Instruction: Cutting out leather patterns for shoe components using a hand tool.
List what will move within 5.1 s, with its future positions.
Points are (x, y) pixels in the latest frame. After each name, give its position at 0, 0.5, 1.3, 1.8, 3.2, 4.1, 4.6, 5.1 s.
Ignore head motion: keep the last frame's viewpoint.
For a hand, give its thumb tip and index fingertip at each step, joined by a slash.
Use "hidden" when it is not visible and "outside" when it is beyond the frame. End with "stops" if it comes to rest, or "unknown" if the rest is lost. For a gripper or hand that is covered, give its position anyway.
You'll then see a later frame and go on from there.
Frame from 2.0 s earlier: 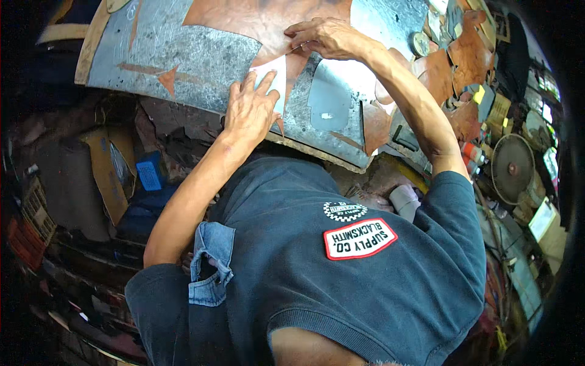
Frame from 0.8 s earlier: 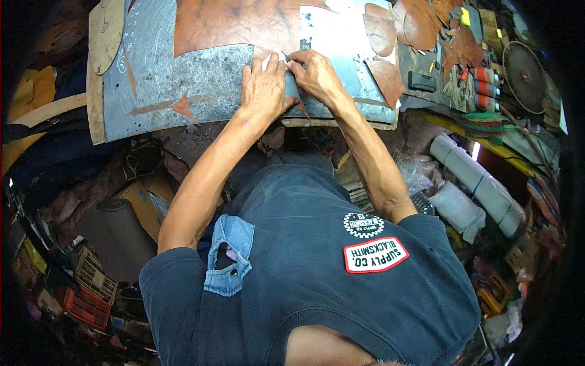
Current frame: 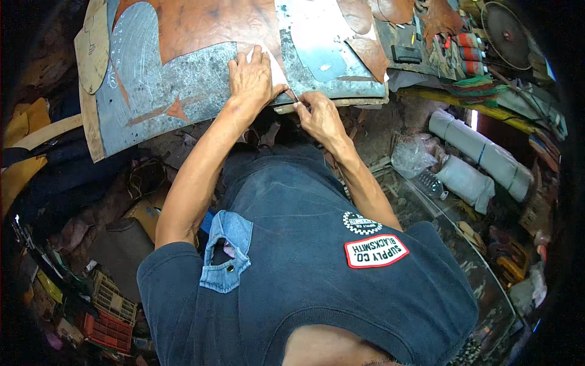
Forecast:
small gray trapezoid template: (272, 68) (251, 63) hidden hidden (367, 84) (376, 48) (354, 50) (360, 54)
brown trapezoid leather piece: hidden hidden (231, 51) (269, 74) (357, 88) (374, 44) (348, 48) (352, 52)
brown angular leather piece: (369, 55) (369, 55) (369, 55) (369, 55) (369, 55) (363, 34) (350, 45) (354, 49)
leather cutting knife: (296, 99) (290, 105) (295, 92) (315, 83) (382, 103) (388, 59) (362, 60) (390, 38)
left hand: (282, 88)/(263, 54) (263, 68)/(255, 47) (237, 57)/(236, 47) (257, 78)/(270, 83) (340, 60)/(345, 95) (352, 43)/(336, 39) (338, 33)/(335, 30) (340, 41)/(335, 45)
right hand: (299, 104)/(303, 102) (294, 118)/(295, 108) (287, 95)/(293, 80) (303, 99)/(302, 76) (374, 99)/(378, 90) (379, 58)/(383, 54) (353, 58)/(364, 46) (360, 59)/(371, 46)

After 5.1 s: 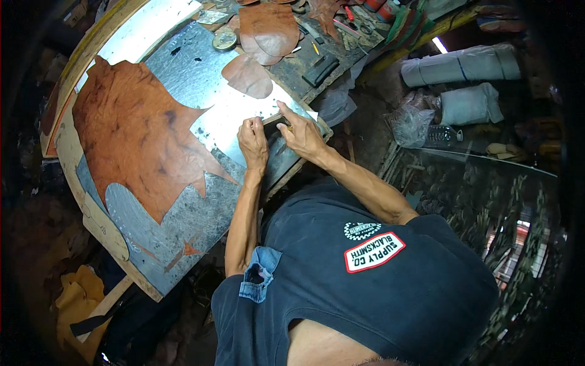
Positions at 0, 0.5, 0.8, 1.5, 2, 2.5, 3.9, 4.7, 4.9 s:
small gray trapezoid template: (273, 125) (296, 59) (295, 68) stops
leather cutting knife: (294, 74) (302, 38) (296, 51) hidden hidden (242, 21) (280, 166) (307, 129) (294, 94)
large brown leather hide: (135, 135) (135, 135) (135, 135) (135, 135) (135, 135) (135, 135) (167, 174) (155, 172) (149, 172)
gray flared template: hidden hidden hidden hidden hidden (200, 12) (230, 173) (262, 113) (252, 103)
left hand: (257, 120)/(259, 123) (262, 113)/(252, 105) (255, 119)/(248, 112) (237, 123)/(228, 116) (243, 124)/(230, 121) (223, 118)/(215, 116) (184, 219)/(190, 222) (198, 253)/(199, 256) (206, 253)/(192, 251)
right hand: (281, 123)/(281, 102) (298, 50)/(294, 47) (293, 62)/(290, 60) (265, 29)/(268, 27) (201, 29)/(201, 16) outside (259, 157)/(266, 153) (287, 107)/(289, 100) (289, 104)/(298, 88)

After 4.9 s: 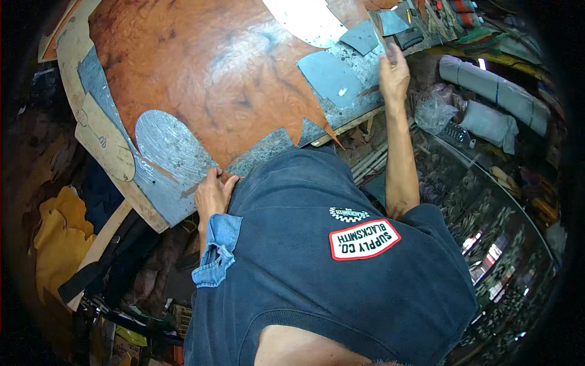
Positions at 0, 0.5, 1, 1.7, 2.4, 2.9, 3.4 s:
gray rounded template: (330, 78) (322, 70) (367, 60) stops
tan cardboard shoe pattern: (103, 140) (103, 140) (103, 140) (84, 134) (192, 86) (201, 100) (201, 100)
left hand: (235, 178)/(217, 174) (230, 179)/(222, 171) (123, 154)/(111, 159) (65, 151)/(63, 144) (151, 95)/(147, 89) (230, 145)/(208, 130) (249, 147)/(229, 132)
right hand: (381, 54)/(390, 43) (327, 95)/(343, 69) (375, 80)/(389, 69) (363, 84)/(381, 70) (365, 78)/(381, 65) (289, 98)/(295, 76) (264, 110)/(258, 84)

